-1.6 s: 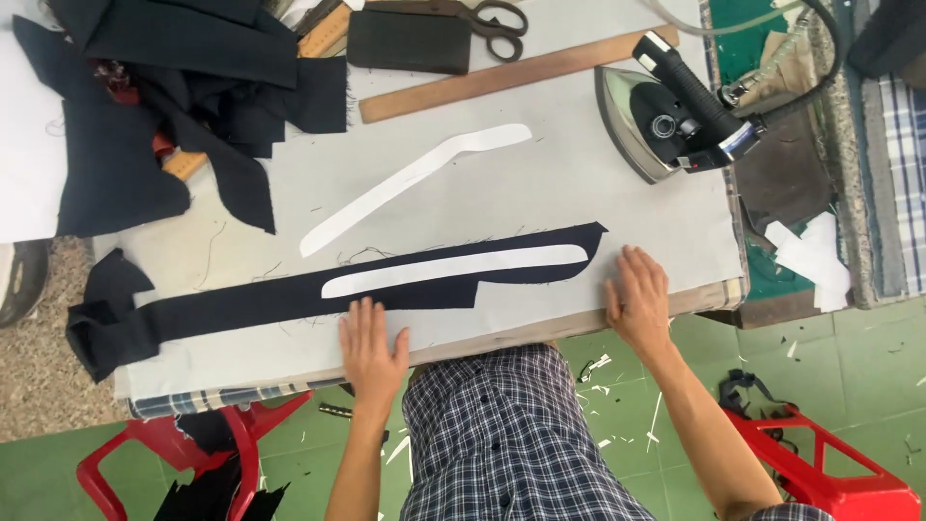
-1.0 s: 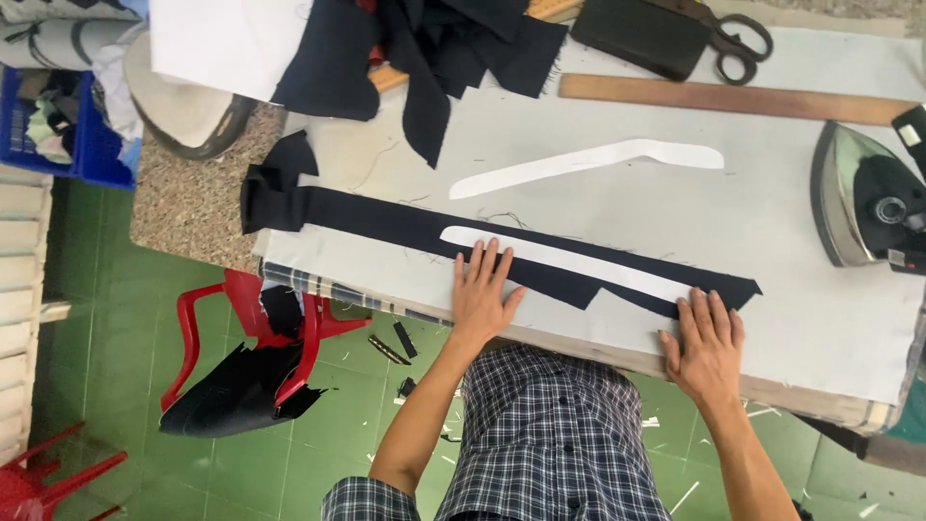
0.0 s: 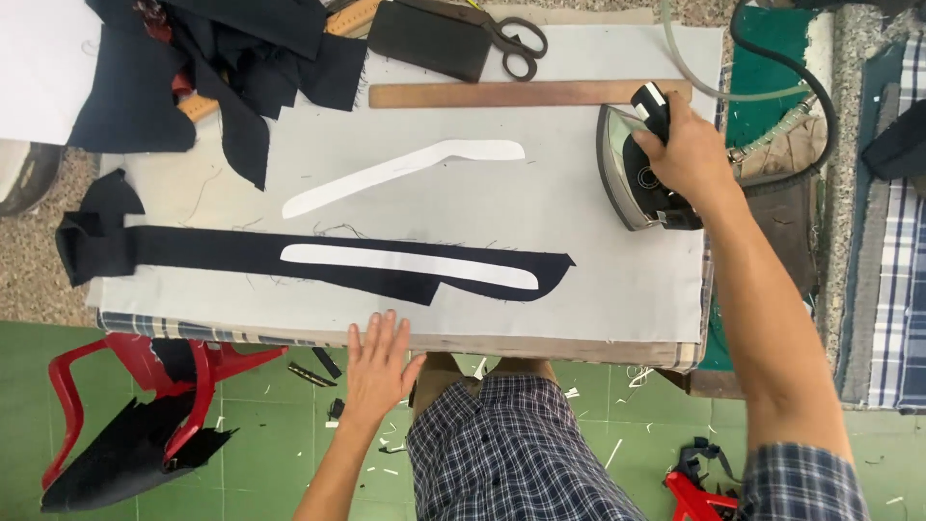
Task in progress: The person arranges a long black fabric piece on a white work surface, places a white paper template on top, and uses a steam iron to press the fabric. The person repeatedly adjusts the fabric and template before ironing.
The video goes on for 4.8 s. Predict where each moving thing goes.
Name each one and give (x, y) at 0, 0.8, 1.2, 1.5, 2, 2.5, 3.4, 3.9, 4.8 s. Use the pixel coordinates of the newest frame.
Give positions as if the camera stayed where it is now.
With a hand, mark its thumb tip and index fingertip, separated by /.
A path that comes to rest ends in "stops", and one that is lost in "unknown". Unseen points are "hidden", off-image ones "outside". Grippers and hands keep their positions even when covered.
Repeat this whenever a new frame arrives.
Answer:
steam iron with black handle: (648, 164) (643, 252) (643, 230) (640, 234) (639, 233) (633, 238) (643, 239) (646, 244) (539, 277)
left hand: (423, 354)/(406, 319) (483, 379)/(477, 344) (507, 316)/(487, 282) (482, 267)/(468, 230) (508, 317)/(491, 286) (527, 317)/(510, 274) (519, 325)/(501, 280) (464, 339)/(437, 305) (417, 283)/(398, 246)
right hand: (641, 151)/(674, 109) (642, 236)/(666, 219) (643, 214)/(666, 193) (640, 211)/(664, 198) (640, 210)/(665, 195) (634, 223)/(659, 200) (632, 255)/(668, 205) (643, 228)/(661, 198) (499, 294)/(508, 262)

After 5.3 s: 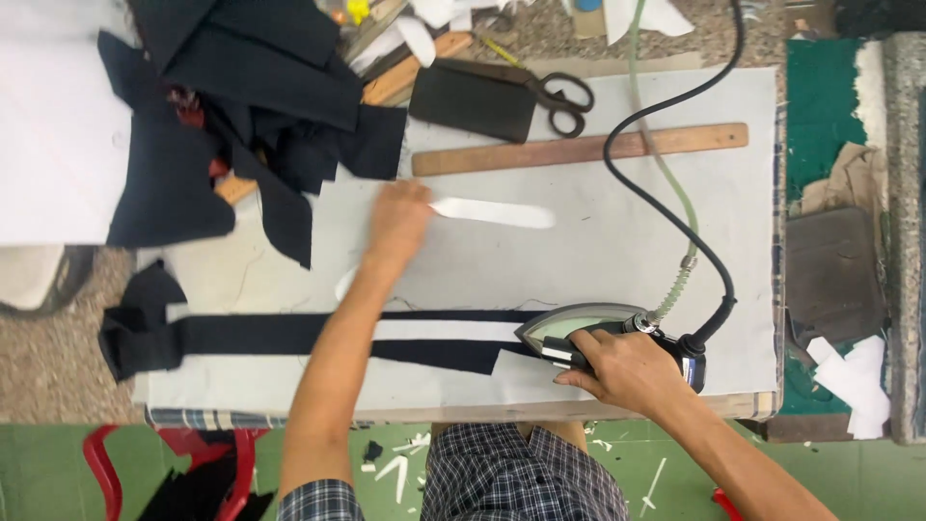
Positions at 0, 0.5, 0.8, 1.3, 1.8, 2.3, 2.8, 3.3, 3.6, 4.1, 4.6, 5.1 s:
steam iron with black handle: (596, 340) (604, 342) (598, 339) (590, 345) (582, 348) (616, 352) (536, 339) (520, 334) (520, 338) (598, 343) (609, 343) (571, 341)
bent white template strip: (431, 208) (383, 180) stops
black rectangular weight block: (472, 101) (473, 107) (464, 128) (256, 337) (257, 347) stops
left hand: (423, 204)/(418, 197) (460, 138)/(505, 86) (460, 168)/(474, 109) (282, 341)/(242, 331) (467, 369)/(445, 339) (484, 366)/(459, 326) (451, 360)/(425, 323) (385, 367)/(353, 345) (362, 393)/(356, 387) (422, 386)/(397, 362) (404, 391)/(379, 371) (414, 368)/(383, 343)
right hand: (563, 376)/(580, 344) (564, 377)/(584, 351) (564, 377)/(583, 350) (566, 383)/(575, 350) (572, 377)/(566, 335) (612, 383)/(609, 335) (530, 371)/(528, 326) (511, 357)/(520, 320) (510, 363)/(517, 324) (595, 373)/(595, 331) (605, 374)/(609, 331) (585, 360)/(562, 322)

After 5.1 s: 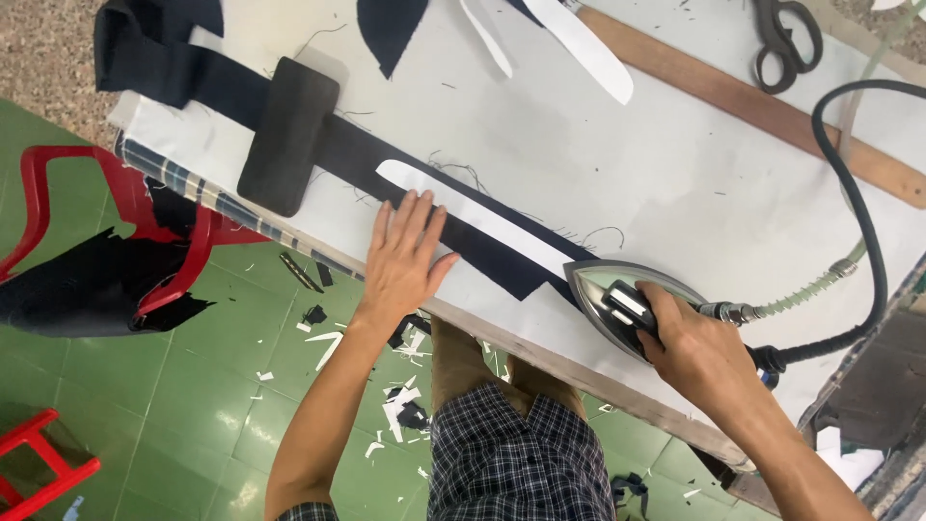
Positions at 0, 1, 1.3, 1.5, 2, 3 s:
steam iron with black handle: (641, 310) (590, 276) (544, 249) (545, 251) (549, 258) (547, 268)
right hand: (644, 336)/(643, 286) (572, 302)/(592, 256) (524, 274)/(546, 231) stops

